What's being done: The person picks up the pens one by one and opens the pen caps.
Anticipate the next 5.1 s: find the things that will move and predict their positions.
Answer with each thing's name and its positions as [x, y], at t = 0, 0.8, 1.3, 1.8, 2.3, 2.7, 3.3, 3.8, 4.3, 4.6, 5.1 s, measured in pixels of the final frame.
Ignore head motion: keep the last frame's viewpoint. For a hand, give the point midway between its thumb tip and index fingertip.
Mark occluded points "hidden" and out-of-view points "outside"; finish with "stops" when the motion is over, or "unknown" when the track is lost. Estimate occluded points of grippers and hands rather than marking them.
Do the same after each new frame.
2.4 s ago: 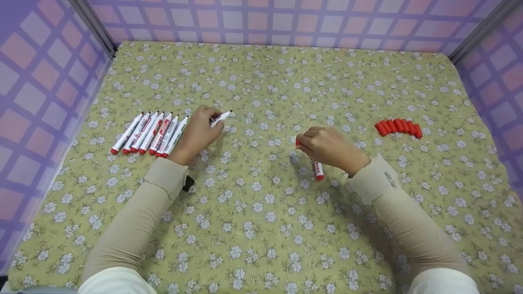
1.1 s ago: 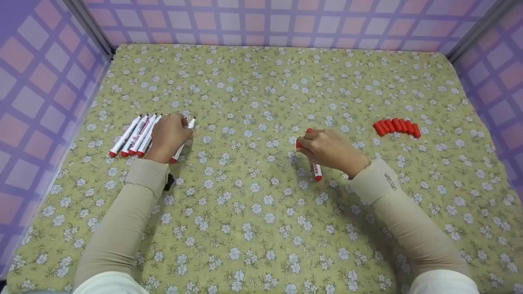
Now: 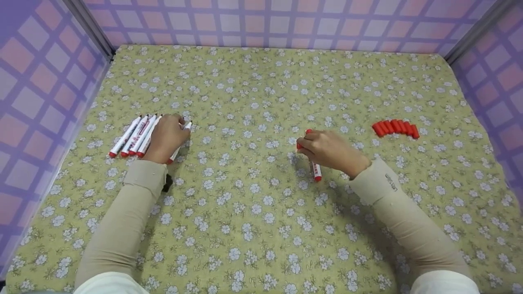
red pen cap: [299, 146] [316, 132] [344, 122] [379, 116] [411, 120] [426, 124] [425, 132] [424, 135] stops
left hand: [183, 124] [215, 125] [250, 138] [279, 155] [294, 166] [301, 170] [303, 170] [303, 165] [309, 155] [311, 148] [312, 150]
right hand: [296, 145] [312, 132] [337, 121] [370, 114] [405, 117] [419, 121] [420, 131] [420, 129] [420, 120] [413, 118] [396, 115]

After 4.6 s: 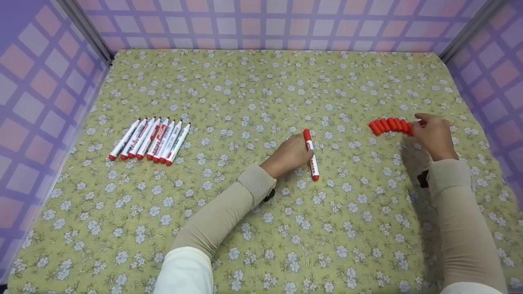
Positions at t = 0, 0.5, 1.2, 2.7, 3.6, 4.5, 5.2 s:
white marker pen with red end: [312, 159] [313, 159] [305, 161] [301, 142] [290, 148] [285, 151] [286, 152]
red pen cap: [307, 135] [308, 134] [310, 133] [322, 142] [302, 147] [298, 150] [295, 151]
left hand: [308, 148] [309, 150] [306, 150] [310, 143] [295, 145] [291, 151] [289, 153]
right hand: [409, 116] [392, 114] [373, 117] [324, 132] [298, 149] [297, 152] [294, 152]

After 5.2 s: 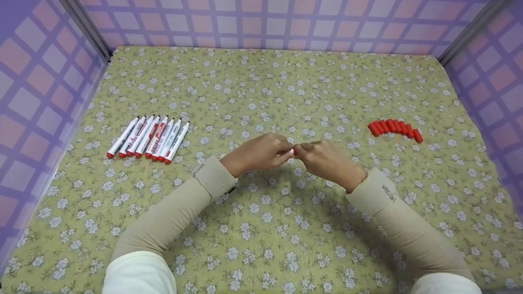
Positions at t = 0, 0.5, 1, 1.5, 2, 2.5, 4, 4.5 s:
white marker pen with red end: [286, 152] [281, 147] [262, 137] [235, 124] [209, 126] [190, 142] hidden [183, 145]
red pen cap: [296, 151] [298, 148] [300, 146] [302, 146] [304, 148] [303, 150] [315, 146] [345, 133]
left hand: [289, 153] [284, 148] [267, 133] [239, 120] [212, 121] [195, 127] [199, 121] [234, 132]
right hand: [294, 152] [297, 149] [298, 149] [301, 149] [302, 148] [301, 151] [311, 145] [340, 134]

